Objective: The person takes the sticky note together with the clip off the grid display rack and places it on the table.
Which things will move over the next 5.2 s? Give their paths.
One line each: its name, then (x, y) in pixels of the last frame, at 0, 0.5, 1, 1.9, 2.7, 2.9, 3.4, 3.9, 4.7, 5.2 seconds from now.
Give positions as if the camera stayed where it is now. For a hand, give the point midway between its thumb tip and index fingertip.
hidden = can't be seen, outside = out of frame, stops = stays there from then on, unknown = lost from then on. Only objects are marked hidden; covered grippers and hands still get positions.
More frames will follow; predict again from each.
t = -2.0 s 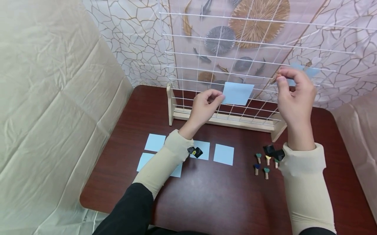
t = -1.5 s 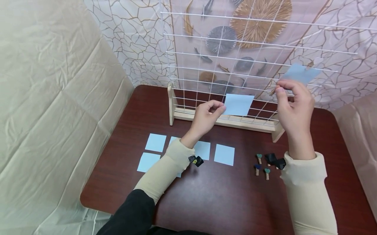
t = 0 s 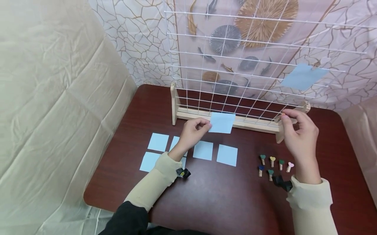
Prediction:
light blue sticky note: (222, 123) (215, 129) (210, 136) (204, 151) (201, 159) (200, 161) (199, 164) (199, 167) (200, 168) (200, 169)
wooden clip with orange heart: (279, 119) (285, 129) (285, 137) (282, 150) (283, 165) (283, 167) (282, 170) (279, 174) stops
left hand: (214, 125) (209, 130) (204, 137) (200, 152) (196, 158) (195, 160) (194, 162) (194, 165) (195, 167) (196, 168)
right hand: (286, 112) (291, 122) (292, 133) (288, 144) (290, 159) (289, 161) (286, 164) (283, 168) stops

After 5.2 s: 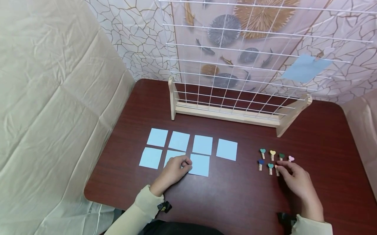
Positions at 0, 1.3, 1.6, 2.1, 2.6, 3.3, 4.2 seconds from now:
left hand: (196, 164) (201, 170) (203, 168) (205, 155) (208, 144) (215, 130) (233, 118)
right hand: (280, 163) (282, 162) (284, 157) (285, 144) (288, 135) (295, 124) (311, 98)

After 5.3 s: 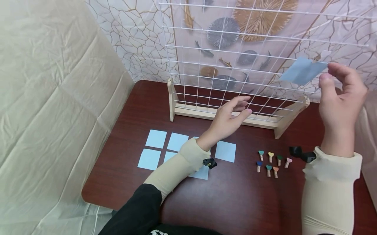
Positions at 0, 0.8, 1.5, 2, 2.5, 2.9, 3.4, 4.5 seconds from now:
light blue sticky note: (303, 71) (303, 71) (303, 71) (303, 71) (303, 71) (303, 71) (303, 71) (303, 79)
left hand: (253, 104) (272, 89) (280, 80) (286, 74) (290, 71) (291, 74) (290, 74) (288, 80)
right hand: (328, 69) (333, 56) (330, 53) (327, 51) (328, 48) (328, 47) (329, 50) (335, 52)

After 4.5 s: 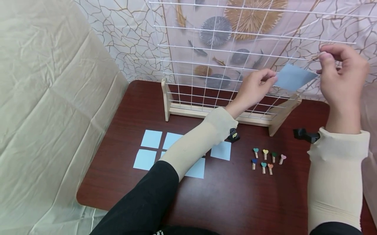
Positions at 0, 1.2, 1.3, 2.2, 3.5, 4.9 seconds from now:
light blue sticky note: (295, 77) (268, 95) (267, 96) (254, 114) (235, 140) (223, 164)
wooden clip with white heart: (317, 57) (316, 83) (315, 85) (303, 119) (293, 142) (283, 160)
left hand: (280, 78) (255, 97) (254, 98) (243, 117) (228, 142) (218, 163)
right hand: (324, 50) (323, 77) (323, 79) (310, 113) (300, 139) (289, 156)

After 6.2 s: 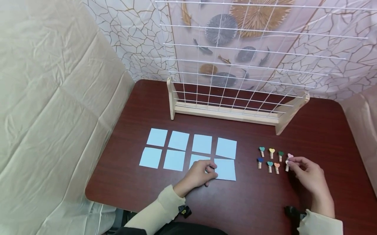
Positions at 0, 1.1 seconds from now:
left hand: (221, 170) (230, 179)

